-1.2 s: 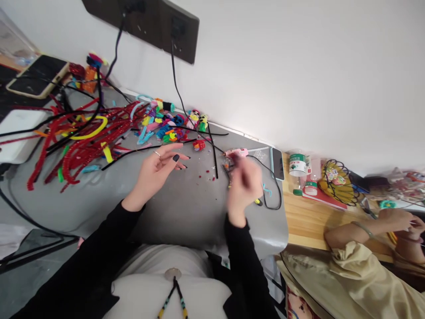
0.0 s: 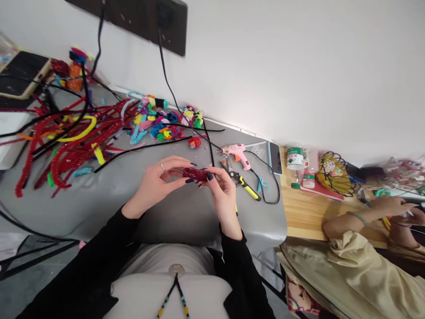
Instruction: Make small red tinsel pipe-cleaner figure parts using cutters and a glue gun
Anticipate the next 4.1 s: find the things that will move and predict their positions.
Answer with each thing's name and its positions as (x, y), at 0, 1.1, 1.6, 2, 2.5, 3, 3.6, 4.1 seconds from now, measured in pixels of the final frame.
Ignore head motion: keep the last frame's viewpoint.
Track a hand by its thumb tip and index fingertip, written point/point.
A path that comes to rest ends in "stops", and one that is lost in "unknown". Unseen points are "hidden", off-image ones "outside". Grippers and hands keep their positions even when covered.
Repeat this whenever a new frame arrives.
small bright red pipe-cleaner figure part: (195, 142) (195, 142) (195, 142) (190, 142) (187, 157) (190, 161) (189, 163) (184, 161)
pink glue gun: (237, 153) (237, 153) (236, 152) (247, 152) (242, 154) (241, 154) (233, 159) (231, 155)
left hand: (190, 178)/(192, 170) (189, 168)/(186, 164) (195, 147)/(196, 141) (190, 146)/(188, 139) (190, 164)/(186, 151) (190, 165)/(184, 154) (193, 171)/(187, 156) (184, 165)/(182, 156)
right hand: (209, 174)/(205, 171) (203, 174)/(206, 162) (236, 160)/(240, 154) (245, 161)/(252, 154) (237, 164)/(242, 158) (238, 165)/(244, 162) (230, 168)/(236, 170) (228, 165)/(235, 167)

